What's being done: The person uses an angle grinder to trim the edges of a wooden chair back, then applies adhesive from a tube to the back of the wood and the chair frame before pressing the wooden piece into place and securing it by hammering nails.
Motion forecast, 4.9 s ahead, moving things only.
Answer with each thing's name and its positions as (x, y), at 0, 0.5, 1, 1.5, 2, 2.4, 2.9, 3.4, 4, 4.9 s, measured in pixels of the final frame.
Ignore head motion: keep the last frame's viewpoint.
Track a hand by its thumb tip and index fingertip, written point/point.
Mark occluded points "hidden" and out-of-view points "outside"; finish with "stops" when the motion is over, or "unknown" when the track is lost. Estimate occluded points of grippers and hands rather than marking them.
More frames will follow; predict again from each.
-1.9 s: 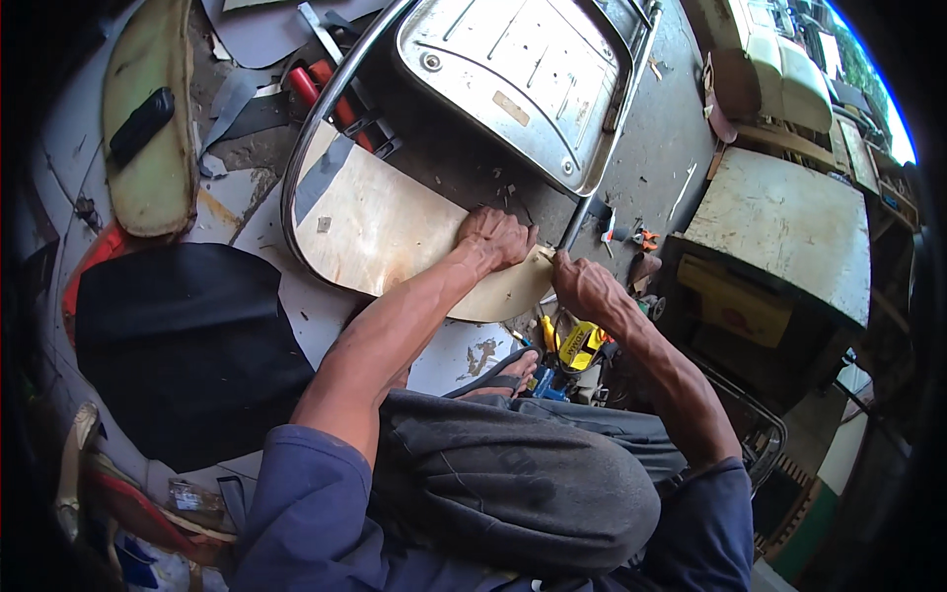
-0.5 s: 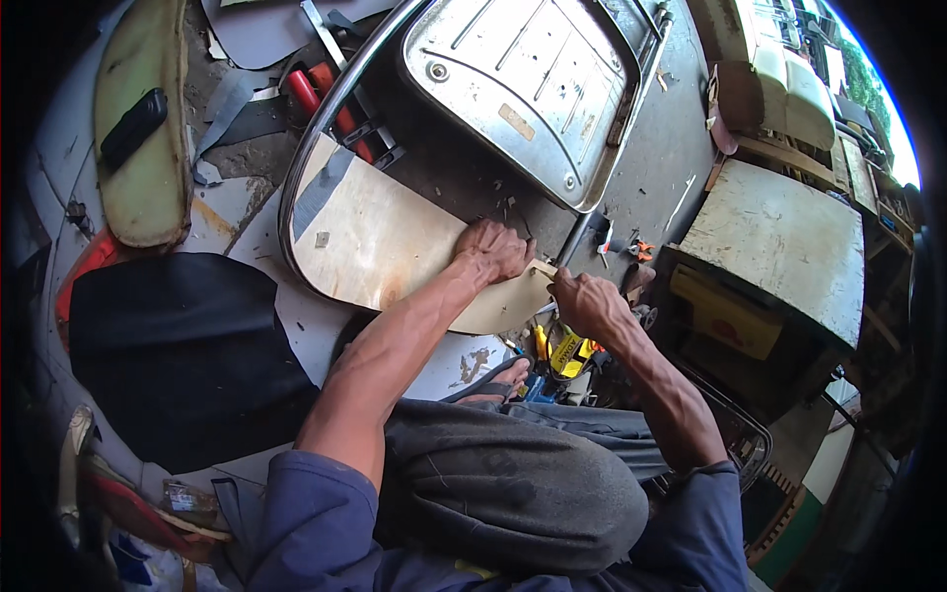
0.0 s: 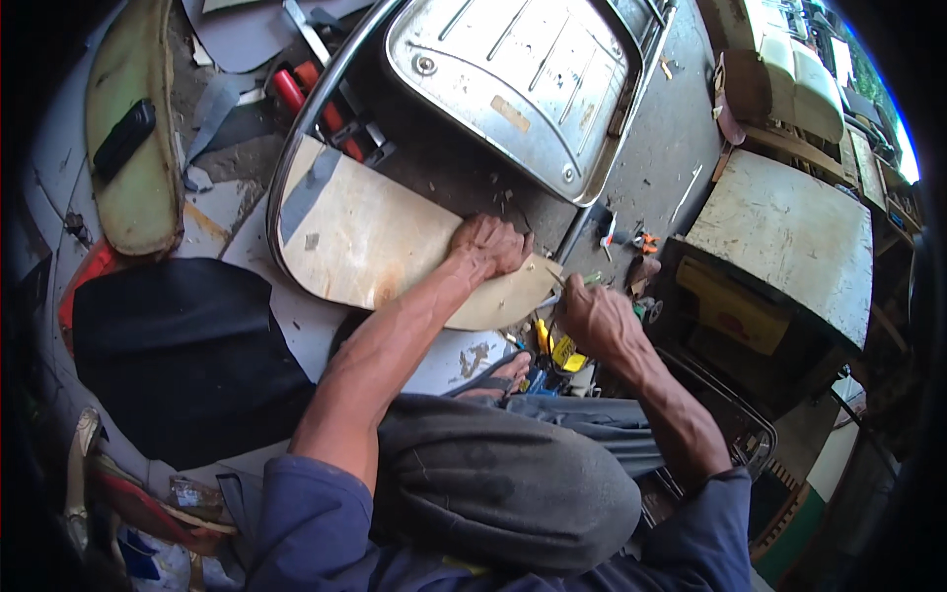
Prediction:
small carving knife: (559, 278) (545, 280) (545, 276) (534, 266) (529, 271) (534, 285) (527, 275) (520, 268) (521, 280) (526, 276)
right hand: (567, 301)/(581, 300) (543, 299)/(557, 300) (543, 303)/(551, 301) (536, 300)/(543, 302) (532, 294)/(537, 297) (524, 295)/(537, 298) (510, 290)/(522, 293) (499, 282)/(495, 299) (509, 291)/(519, 299) (517, 295)/(528, 297)

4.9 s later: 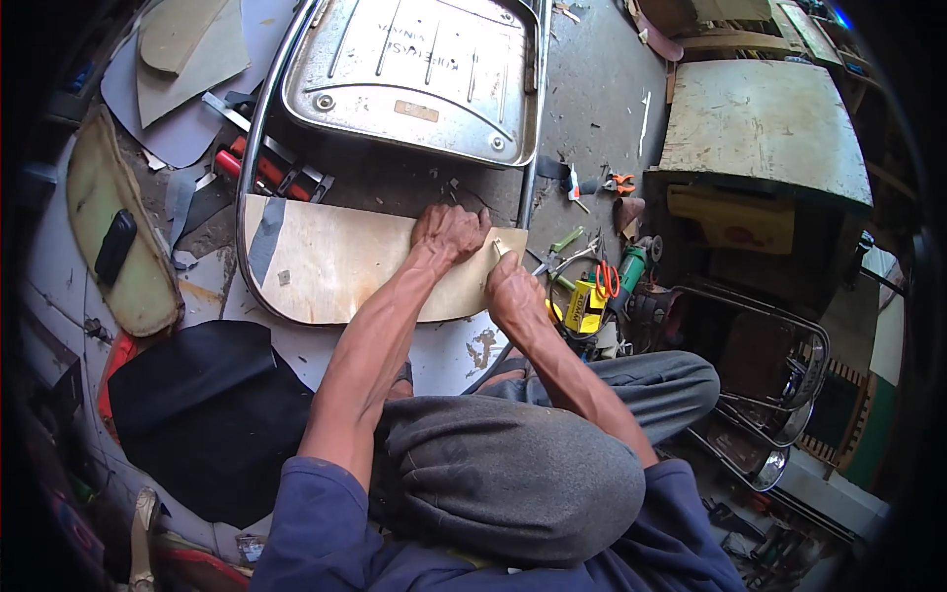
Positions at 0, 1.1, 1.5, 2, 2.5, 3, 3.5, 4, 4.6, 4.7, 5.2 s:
small carving knife: (500, 253) (492, 244) (507, 251) (517, 254) (512, 251) (508, 240) (517, 245) (513, 245) (507, 232) stops
right hand: (497, 273)/(510, 272) (495, 270)/(505, 274) (511, 274)/(522, 268) (536, 260)/(544, 256) (532, 258)/(542, 255) (521, 249)/(528, 250) (535, 252)/(541, 242) (539, 241)/(539, 233) stops

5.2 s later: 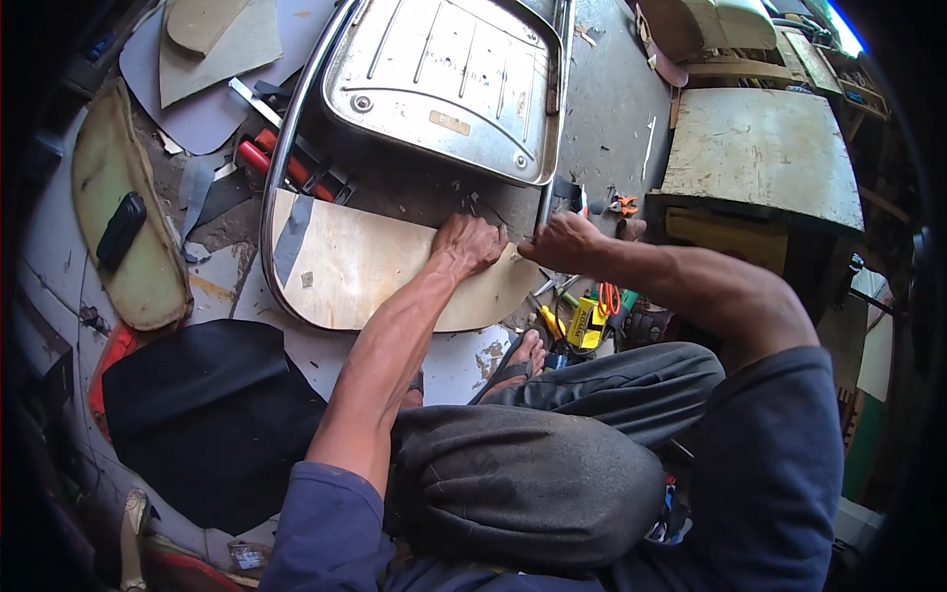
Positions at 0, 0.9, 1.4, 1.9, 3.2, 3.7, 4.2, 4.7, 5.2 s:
small carving knife: (521, 252) (529, 263) (521, 259) (528, 260) (519, 270) (513, 264) (519, 263) (519, 265) (536, 270)
right hand: (544, 257)/(542, 250) (533, 275)/(543, 274) (534, 280)/(540, 288) (531, 276)/(538, 278) (513, 283)/(517, 293) (506, 288)/(504, 302) (516, 285)/(524, 291) (524, 277)/(532, 292) (536, 280)/(541, 294)

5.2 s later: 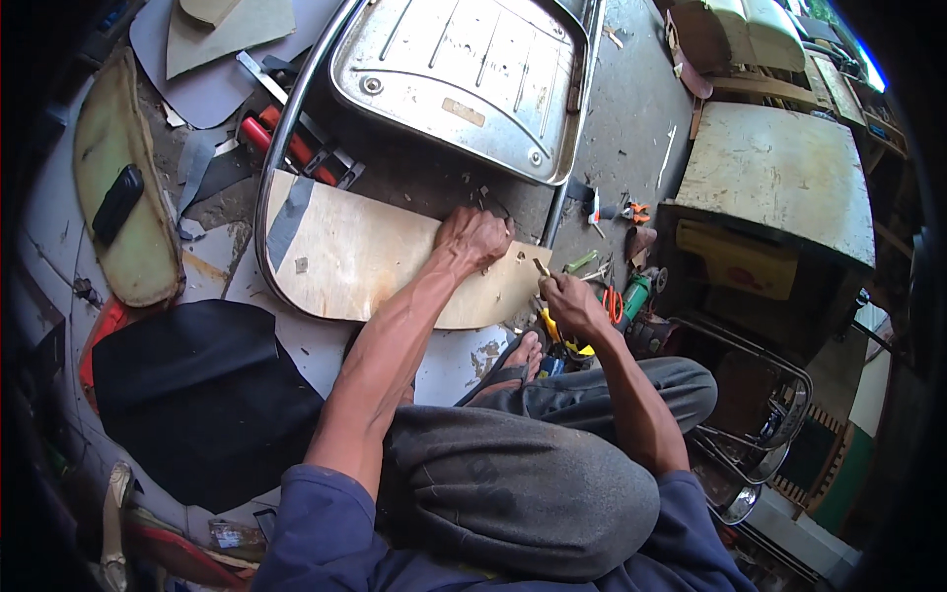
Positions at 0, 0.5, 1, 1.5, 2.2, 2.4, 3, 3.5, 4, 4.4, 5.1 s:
small carving knife: (543, 272) (513, 301) (511, 301) (509, 299) (502, 294) (512, 303) (502, 307) (501, 307) (501, 304) (497, 300) (504, 307)
right hand: (542, 282)/(545, 296) (514, 317)/(528, 318) (516, 318)/(529, 316) (518, 315)/(534, 313) (513, 313)/(521, 310) (513, 319)/(524, 316) (500, 324)/(512, 326) (497, 327)/(512, 327) (509, 326)/(516, 322) (504, 324)/(512, 321) (495, 320)/(501, 332)

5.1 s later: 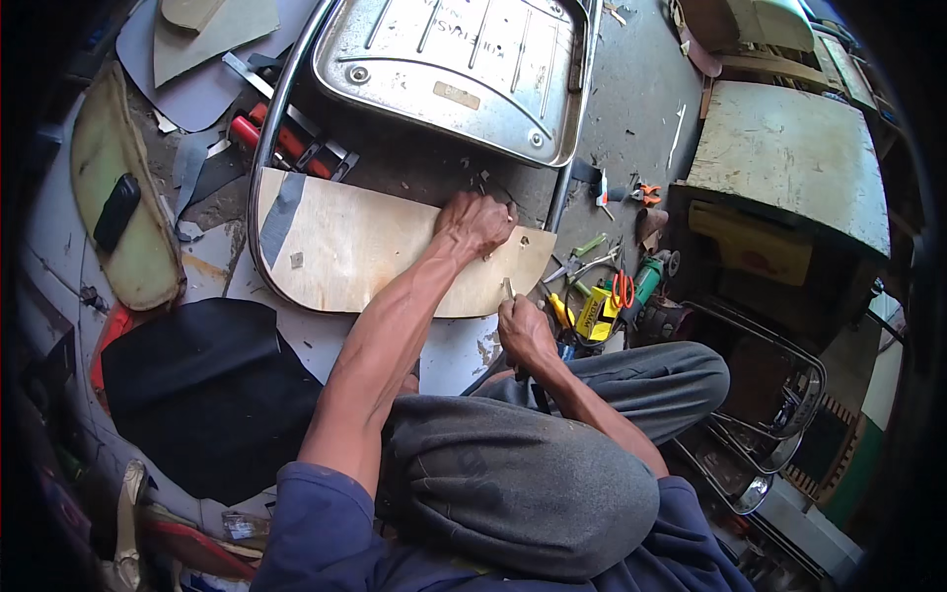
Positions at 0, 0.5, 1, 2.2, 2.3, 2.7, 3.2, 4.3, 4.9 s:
right hand: (500, 307)/(507, 318) (500, 315)/(508, 328) (490, 317)/(498, 326) (493, 304)/(500, 317) (494, 304)/(502, 315) (492, 323)/(496, 330) (472, 314)/(483, 322) (525, 304)/(536, 298) (518, 302)/(527, 298)

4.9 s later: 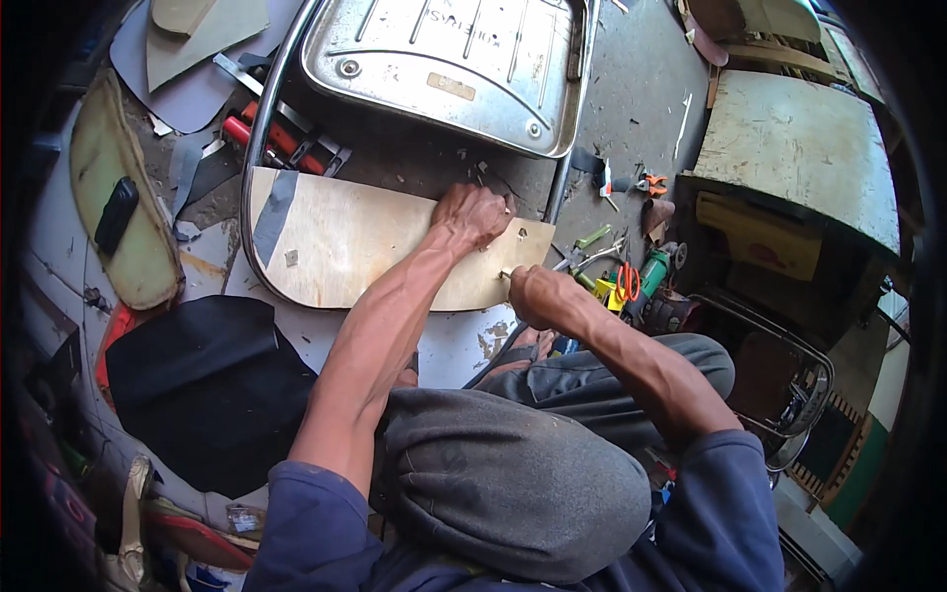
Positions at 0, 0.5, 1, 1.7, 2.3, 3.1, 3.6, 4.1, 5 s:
right hand: (522, 295)/(531, 291) (526, 301)/(535, 297) (520, 302)/(533, 304) (516, 297)/(522, 318) (517, 299)/(529, 306) (507, 303)/(511, 318) (515, 299)/(517, 315) (495, 291)/(477, 315) (506, 283)/(518, 276)

